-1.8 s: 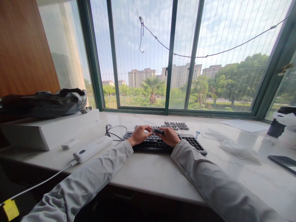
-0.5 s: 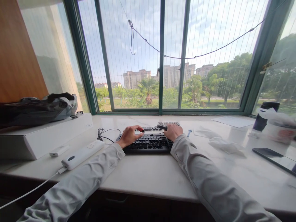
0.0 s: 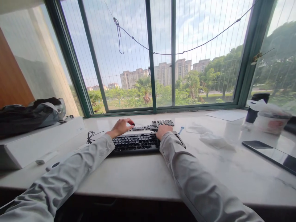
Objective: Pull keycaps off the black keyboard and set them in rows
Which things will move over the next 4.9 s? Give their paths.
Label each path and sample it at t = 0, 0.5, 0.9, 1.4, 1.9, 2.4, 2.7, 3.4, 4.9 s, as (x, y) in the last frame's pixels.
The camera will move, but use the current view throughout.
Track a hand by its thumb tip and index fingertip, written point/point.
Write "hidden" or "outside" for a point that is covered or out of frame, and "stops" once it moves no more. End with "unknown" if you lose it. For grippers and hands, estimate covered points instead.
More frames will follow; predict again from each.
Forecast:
small black keycap: (134, 125) (144, 123) (145, 126) (145, 126) (145, 126) (145, 126) hidden hidden hidden
left hand: (134, 126)/(134, 125) (145, 125)/(145, 123) (146, 127)/(146, 126) (147, 126)/(146, 125) (147, 125)/(145, 125) (147, 125)/(146, 125) (146, 123)/(145, 124) (144, 135)/(143, 134) (144, 135)/(144, 134)

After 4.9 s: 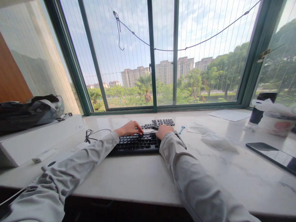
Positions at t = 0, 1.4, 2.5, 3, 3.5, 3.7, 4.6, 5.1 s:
dark keycap puller tool: (154, 128) (155, 128) (155, 128) (147, 120) (144, 121) (143, 121) (143, 124) (145, 123)
left hand: (143, 135)/(143, 133) (144, 134)/(143, 133) (143, 133)/(142, 131) (136, 143)/(137, 140) (136, 144)/(136, 141) stops
right hand: (157, 132)/(160, 130) (159, 133)/(160, 131) (159, 132)/(160, 130) (147, 122)/(148, 126) unknown

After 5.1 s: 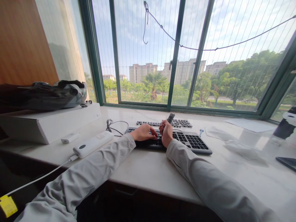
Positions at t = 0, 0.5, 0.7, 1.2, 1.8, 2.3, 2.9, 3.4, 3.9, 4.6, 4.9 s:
dark keycap puller tool: (170, 120) (166, 119) (166, 119) (163, 120) (161, 120) (160, 123) (159, 129) (158, 129) (166, 123) (179, 128) (179, 128)
small black keycap: (157, 138) (157, 138) (157, 138) (157, 138) (155, 136) (154, 135) (153, 126) (154, 125) (151, 125) (146, 124) (148, 123)
left hand: (158, 139)/(158, 137) (157, 139)/(158, 137) (156, 139)/(157, 138) (158, 139)/(156, 137) (156, 139)/(155, 138) (156, 139)/(154, 137) (153, 127)/(154, 125) (154, 127)/(156, 125) (151, 126)/(151, 124) (147, 126)/(147, 123) (147, 124)/(146, 122)
right hand: (162, 121)/(165, 126) (159, 122)/(162, 126) (158, 120)/(162, 126) (155, 119)/(159, 128) (153, 121)/(156, 129) (152, 123)/(156, 132) (163, 130)/(159, 126) (162, 130)/(158, 124) (169, 124)/(169, 122) (185, 130)/(185, 130) (185, 132)/(185, 131)

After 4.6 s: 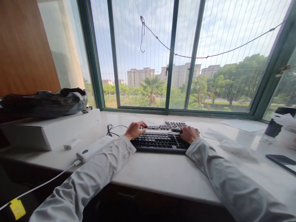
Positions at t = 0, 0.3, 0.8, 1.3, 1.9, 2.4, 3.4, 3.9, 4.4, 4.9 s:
dark keycap puller tool: (177, 130) (176, 131) (175, 131) (175, 131) (175, 130) (175, 130) (175, 130) (175, 126) (171, 125) (166, 123)
small black keycap: (146, 128) (147, 127) (156, 120) (158, 124) (158, 125) (159, 125) hidden hidden hidden hidden
left hand: (146, 129)/(147, 127) (146, 128)/(146, 126) (156, 122)/(155, 121) (158, 125)/(157, 124) (159, 125)/(158, 124) (159, 126)/(158, 125) (156, 130)/(154, 131) (153, 141)/(152, 139) stops
right hand: (182, 133)/(182, 133) (182, 134)/(182, 133) (181, 134)/(180, 133) (181, 134)/(180, 132) (181, 133)/(180, 132) (181, 133)/(180, 132) (181, 134)/(181, 133) (180, 127)/(180, 128) unknown

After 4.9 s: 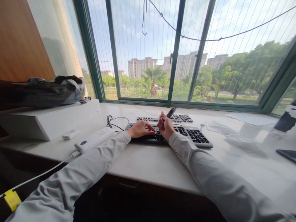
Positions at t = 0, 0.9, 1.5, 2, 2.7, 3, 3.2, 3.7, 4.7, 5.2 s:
dark keycap puller tool: (170, 115) (167, 117) (167, 116) (166, 115) (167, 117) (166, 117) (167, 118) (167, 119) (164, 114) (161, 115)
right hand: (161, 110)/(162, 118) (159, 114)/(161, 120) (158, 115)/(160, 120) (159, 114)/(160, 121) (160, 112)/(161, 119) (160, 111)/(161, 119) (161, 111)/(161, 119) (161, 114)/(162, 119) (157, 111)/(159, 121) (152, 115)/(156, 123)

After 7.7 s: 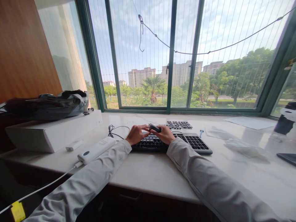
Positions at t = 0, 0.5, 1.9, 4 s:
dark keycap puller tool: (155, 128) (159, 125) (168, 129) (167, 129)
small black keycap: (150, 131) (149, 129) (156, 122) hidden
left hand: (151, 133)/(150, 131) (149, 130)/(149, 128) (157, 123)/(157, 123) (151, 129)/(150, 130)
right hand: (151, 131)/(156, 135) (161, 128)/(163, 128) (173, 134)/(171, 132) (171, 133)/(171, 131)

